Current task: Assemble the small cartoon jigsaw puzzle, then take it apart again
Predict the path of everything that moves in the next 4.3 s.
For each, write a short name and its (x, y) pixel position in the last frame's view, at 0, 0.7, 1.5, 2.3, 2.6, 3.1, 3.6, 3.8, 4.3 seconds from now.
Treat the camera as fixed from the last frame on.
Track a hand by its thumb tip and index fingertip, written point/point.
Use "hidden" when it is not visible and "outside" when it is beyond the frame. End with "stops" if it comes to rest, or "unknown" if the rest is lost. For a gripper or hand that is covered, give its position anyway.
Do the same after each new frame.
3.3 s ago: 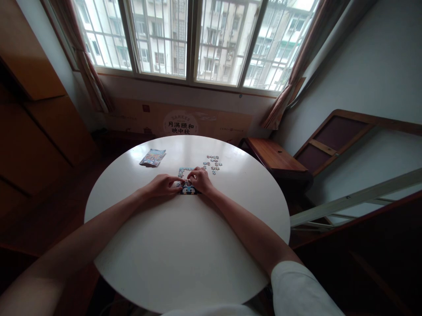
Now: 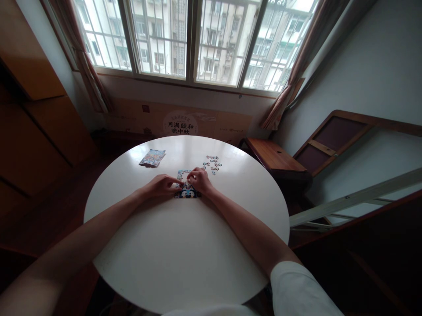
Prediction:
left hand: (181, 189)/(182, 184) (180, 189)/(181, 184) (181, 189)/(181, 184) (180, 189)/(180, 184) (179, 187)/(168, 190) stops
right hand: (190, 178)/(187, 180) (192, 176)/(187, 176) (192, 176)/(187, 177) (192, 176)/(186, 177) (192, 174)/(186, 175) (200, 165)/(195, 165) (221, 159)/(217, 150) (221, 161)/(217, 151) (225, 160)/(221, 154)

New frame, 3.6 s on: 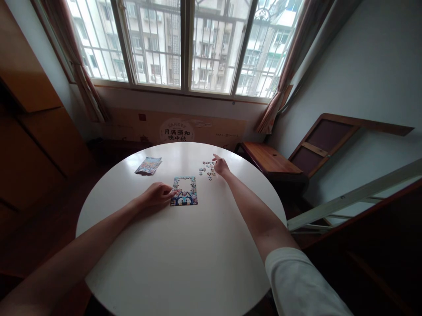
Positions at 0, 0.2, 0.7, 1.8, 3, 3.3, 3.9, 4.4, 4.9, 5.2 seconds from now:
small jigsaw piece: (214, 162) (214, 163) (218, 163) (220, 167) (186, 179) (184, 182) (184, 186) (188, 183) stops
right hand: (217, 165)/(212, 155) (217, 166)/(213, 157) (220, 165)/(217, 160) (221, 167)/(221, 168) (187, 179)/(188, 178) (188, 182)/(186, 180) (189, 184)/(186, 183) (190, 182)/(188, 176) (188, 184)/(187, 179) (187, 184)/(187, 180)

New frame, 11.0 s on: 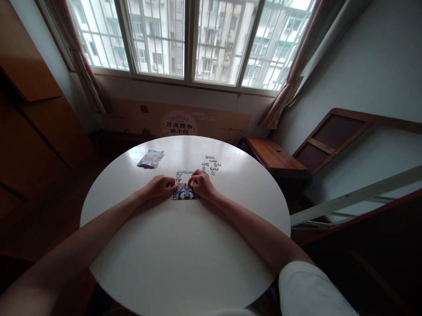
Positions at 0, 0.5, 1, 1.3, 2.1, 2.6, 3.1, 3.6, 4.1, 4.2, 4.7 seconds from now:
right hand: (193, 181)/(188, 186) (193, 181)/(187, 185) (193, 181)/(188, 185) (193, 181)/(187, 185) (200, 180)/(192, 174) stops

